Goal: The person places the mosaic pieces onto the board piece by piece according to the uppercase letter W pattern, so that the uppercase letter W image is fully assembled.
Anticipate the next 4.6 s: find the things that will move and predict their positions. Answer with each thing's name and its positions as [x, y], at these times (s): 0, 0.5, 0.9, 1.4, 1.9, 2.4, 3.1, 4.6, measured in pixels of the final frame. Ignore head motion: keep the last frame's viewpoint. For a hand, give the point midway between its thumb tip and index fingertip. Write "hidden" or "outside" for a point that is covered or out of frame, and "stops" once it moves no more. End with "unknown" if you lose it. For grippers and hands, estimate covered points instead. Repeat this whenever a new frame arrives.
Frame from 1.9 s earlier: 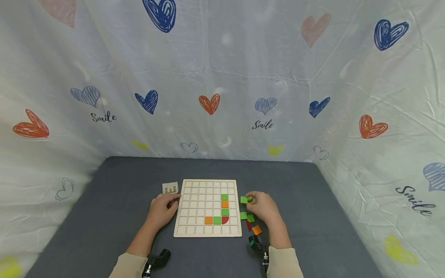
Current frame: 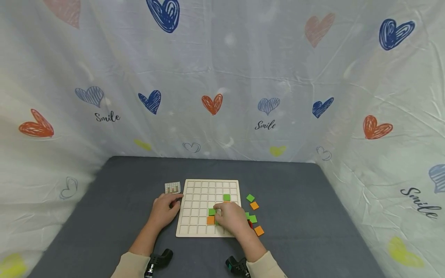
orange square tile: [254, 205] [254, 205] [254, 205] [254, 205] [254, 205] [254, 206] [255, 204] [213, 198]
right hand: [213, 211] [213, 211] [218, 204] [238, 193] [255, 201] [255, 206] [256, 205] [213, 199]

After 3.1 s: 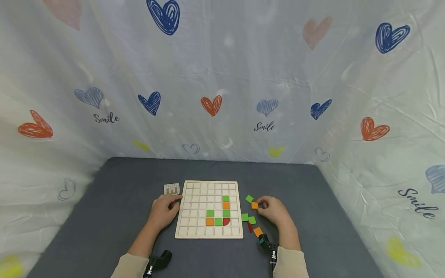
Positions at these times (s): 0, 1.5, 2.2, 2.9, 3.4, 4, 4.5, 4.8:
orange square tile: [254, 205] [212, 199] [210, 205] stops
right hand: [255, 207] [213, 201] [210, 206] [221, 198] [237, 193] [251, 200] stops

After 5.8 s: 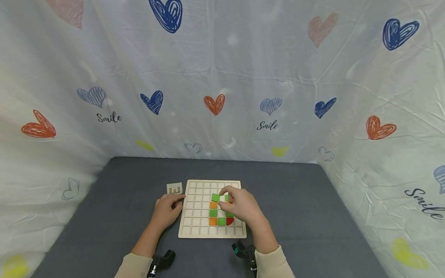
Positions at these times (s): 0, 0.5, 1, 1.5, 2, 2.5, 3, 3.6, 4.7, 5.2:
green square tile: [216, 198] [202, 216] [204, 221] stops
red quarter-circle tile: [253, 226] [253, 226] [253, 226] [253, 226] [253, 228] [254, 229] [255, 232] [251, 226] [221, 208] [198, 213]
right hand: [217, 200] [205, 217] [205, 223] [202, 223] [223, 217] [250, 229] [255, 236] [251, 230] [219, 210] [197, 216]

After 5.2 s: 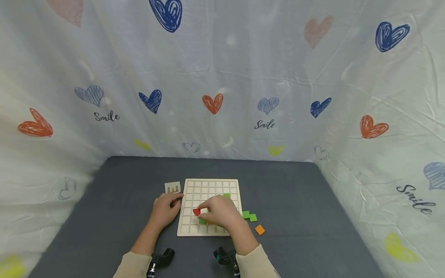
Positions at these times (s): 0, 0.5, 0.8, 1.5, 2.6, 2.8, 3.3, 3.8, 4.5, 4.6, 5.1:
green square tile: [246, 215] [246, 215] [246, 215] [246, 215] [246, 215] [246, 214] [245, 211] [236, 202] [210, 199] [207, 200] [196, 210]
right hand: [195, 214] [192, 221] [193, 221] [197, 216] [242, 210] [244, 214] [244, 212] [235, 203] [209, 201] [206, 201] [194, 211]

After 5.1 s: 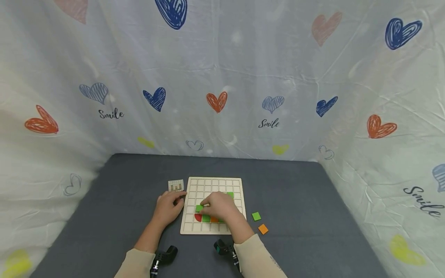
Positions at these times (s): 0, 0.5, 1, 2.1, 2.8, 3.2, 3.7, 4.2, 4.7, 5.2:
orange square tile: [263, 229] [263, 229] [263, 229] [263, 229] [263, 229] [263, 228] [263, 222] [248, 205] [224, 198] [205, 197]
right hand: [197, 210] [196, 210] [196, 210] [231, 207] [259, 225] [263, 232] [262, 226] [246, 209] [222, 201] [203, 200]

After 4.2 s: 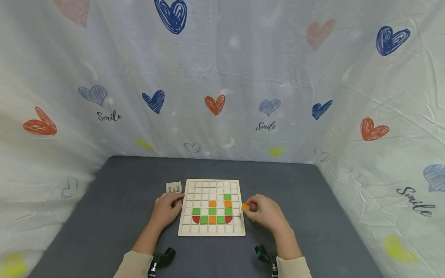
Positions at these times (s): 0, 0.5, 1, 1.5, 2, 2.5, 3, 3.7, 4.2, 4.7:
orange square tile: [245, 207] [222, 200] [203, 199] [197, 203] stops
green square tile: [254, 218] [254, 218] [254, 218] [254, 218] [254, 218] [254, 217] [254, 217] [248, 206] [228, 196] [201, 195]
right hand: [244, 210] [220, 202] [201, 202] [195, 205] [199, 201] [239, 206] [255, 221] [250, 209] [230, 199] [202, 196]

